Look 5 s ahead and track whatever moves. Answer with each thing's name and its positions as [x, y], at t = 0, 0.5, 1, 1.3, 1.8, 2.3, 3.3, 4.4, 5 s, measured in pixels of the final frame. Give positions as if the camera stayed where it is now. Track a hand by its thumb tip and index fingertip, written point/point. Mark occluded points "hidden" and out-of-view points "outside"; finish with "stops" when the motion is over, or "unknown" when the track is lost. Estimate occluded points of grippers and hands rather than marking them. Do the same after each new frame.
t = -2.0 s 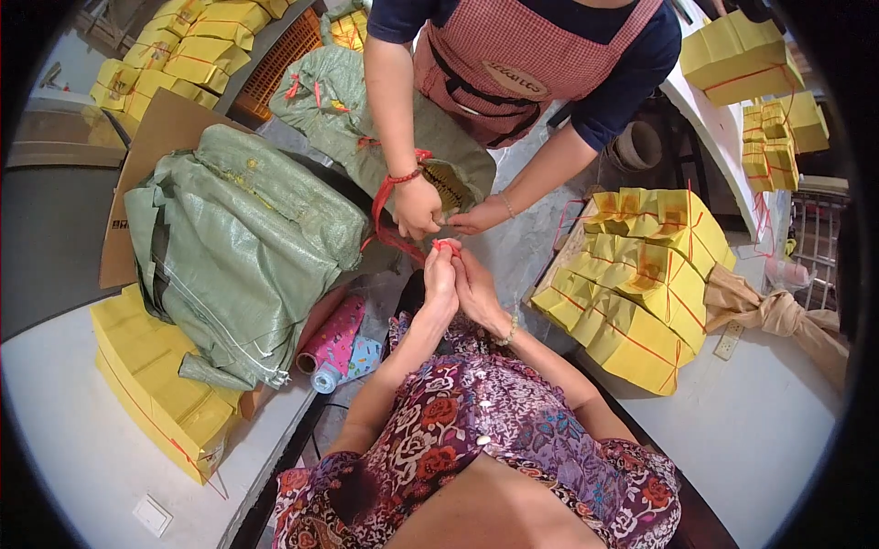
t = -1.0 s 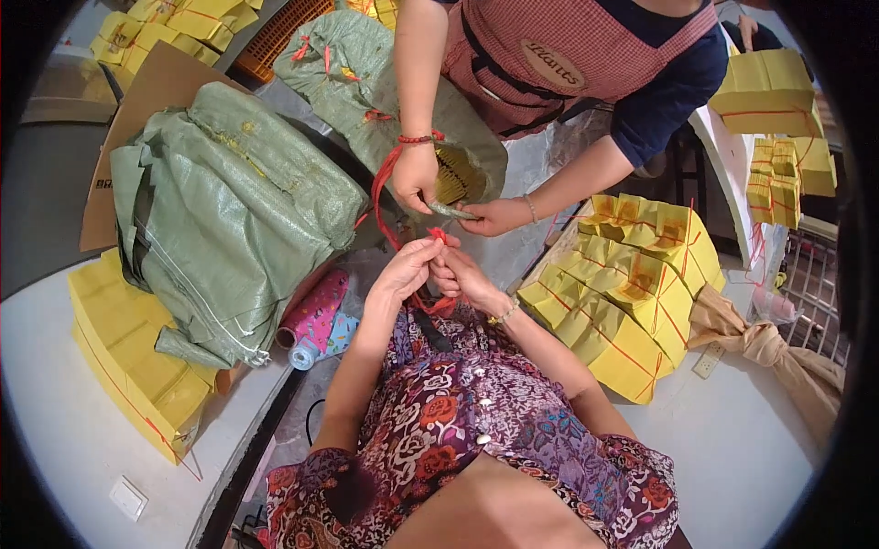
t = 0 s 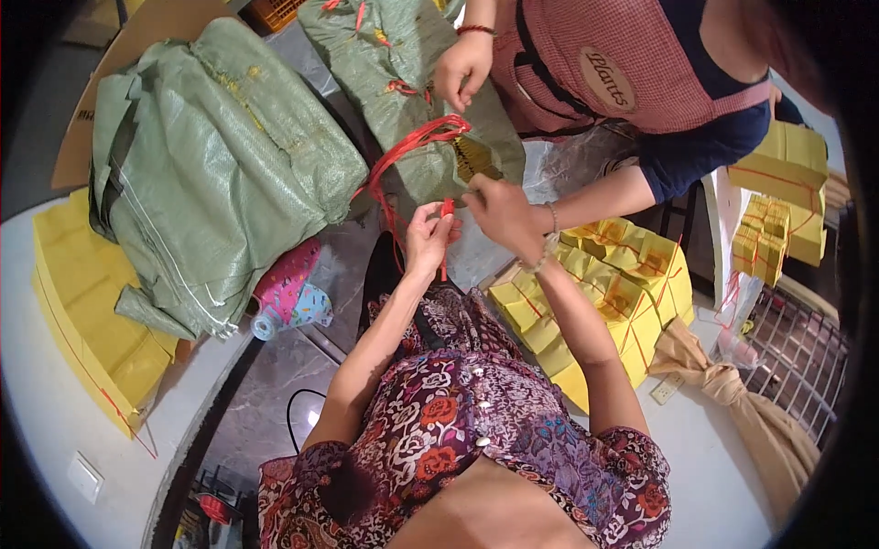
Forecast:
red plastic string: [385, 206] [387, 205] [390, 208] [391, 202] [385, 166] [386, 177] [390, 195] [390, 183] [391, 187]
left hand: [450, 214]/[453, 208] [467, 215]/[468, 216] [468, 212]/[472, 207] [466, 220]/[467, 216] [438, 188]/[437, 183] [440, 212]/[439, 208] [465, 206]/[465, 216] [460, 204]/[458, 202] [452, 180]/[464, 182]
right hand: [467, 199]/[477, 194] [478, 193]/[487, 192] [472, 203]/[482, 195] [470, 214]/[476, 205] [500, 178]/[515, 167] [480, 205]/[493, 195] [477, 237]/[478, 227] [491, 232]/[491, 220] [468, 252]/[475, 235]

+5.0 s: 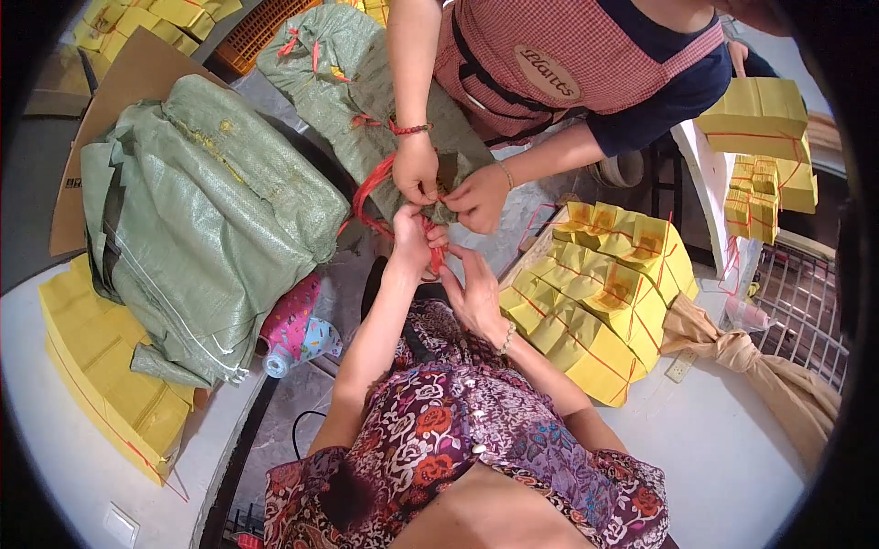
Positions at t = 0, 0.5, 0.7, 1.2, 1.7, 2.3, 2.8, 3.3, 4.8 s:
red plastic string: [368, 220] [363, 217] [366, 218] [372, 216] [372, 217] [371, 218] [373, 220] [362, 217] [416, 23]
left hand: [424, 202]/[436, 203] [429, 213]/[430, 212] [436, 209]/[441, 210] [439, 203]/[442, 207] [439, 212]/[435, 214] [434, 207]/[437, 210] [438, 203]/[435, 209] [436, 201]/[437, 204] [370, 225]/[368, 213]
right hand: [448, 270]/[453, 254] [446, 242]/[449, 233] [451, 246]/[452, 236] [450, 251]/[455, 241] [450, 260]/[452, 249] [445, 270]/[441, 262] [444, 285]/[441, 278] [435, 297]/[431, 290] [470, 241]/[477, 231]

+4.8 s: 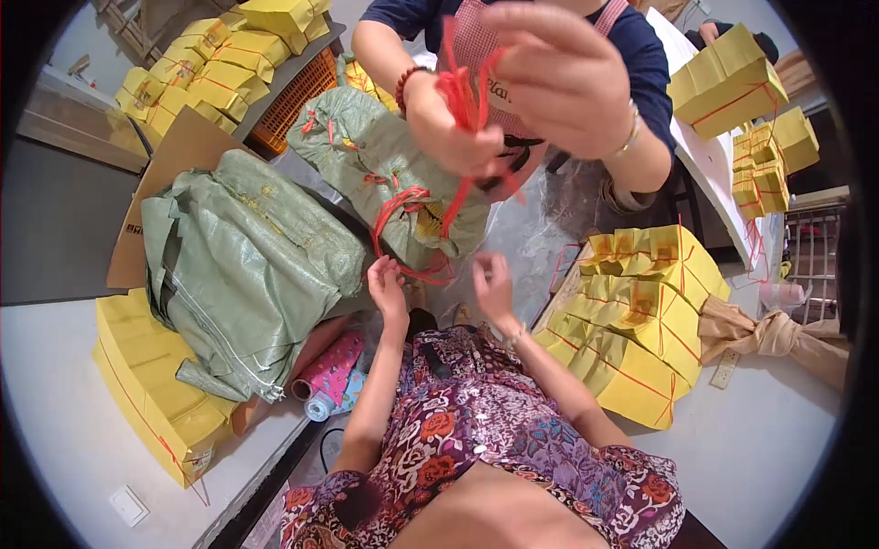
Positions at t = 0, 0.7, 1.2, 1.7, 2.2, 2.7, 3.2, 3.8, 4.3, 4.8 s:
left hand: [391, 263]/[389, 254] [420, 259]/[420, 250] [431, 239]/[428, 228] [431, 219]/[420, 215] [403, 212]/[397, 194] [358, 142]/[345, 142] [364, 163]/[359, 158] [469, 220]/[470, 216] [472, 222]/[473, 229] [459, 213]/[462, 219]
right hand: [477, 269]/[482, 260] [478, 215]/[472, 217] [486, 208]/[479, 215] [483, 232]/[489, 238] [440, 258]/[434, 242] [433, 281]/[426, 267] [432, 288]/[427, 275] [467, 270]/[468, 256] [463, 297]/[461, 286] [469, 329]/[466, 320]

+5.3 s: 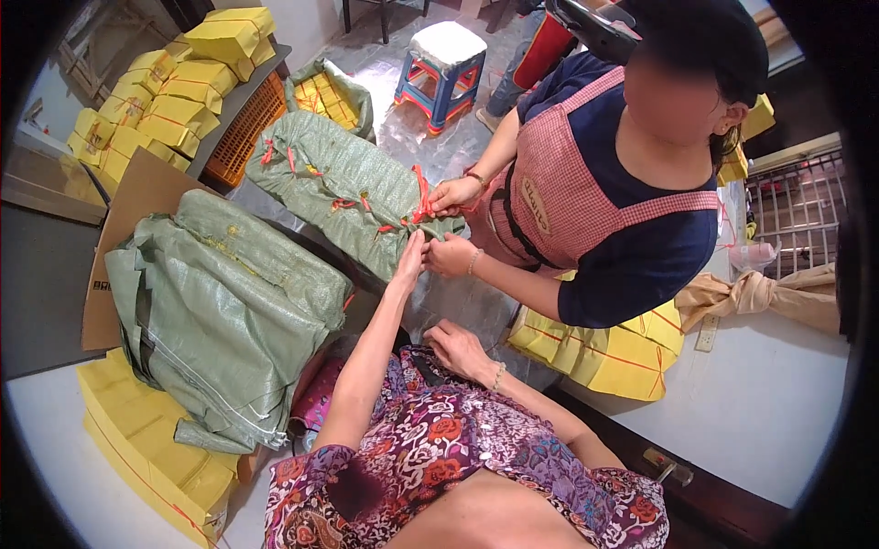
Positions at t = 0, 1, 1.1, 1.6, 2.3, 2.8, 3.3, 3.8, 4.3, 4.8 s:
left hand: [418, 231]/[429, 231] [404, 298]/[407, 288] [402, 297]/[406, 287] [384, 272]/[385, 261] [382, 290]/[382, 281] [384, 292]/[385, 282] [387, 298]/[388, 288] [393, 305]/[393, 294] [395, 308]/[395, 297] [383, 320]/[382, 309]
right hand: [436, 344]/[431, 336] [427, 348]/[421, 341] [429, 343]/[424, 334] [401, 270]/[402, 257] [444, 332]/[443, 325] [439, 340]/[438, 332] [439, 340]/[438, 332] [435, 352]/[433, 343] [439, 303]/[445, 277] [444, 346]/[442, 341]

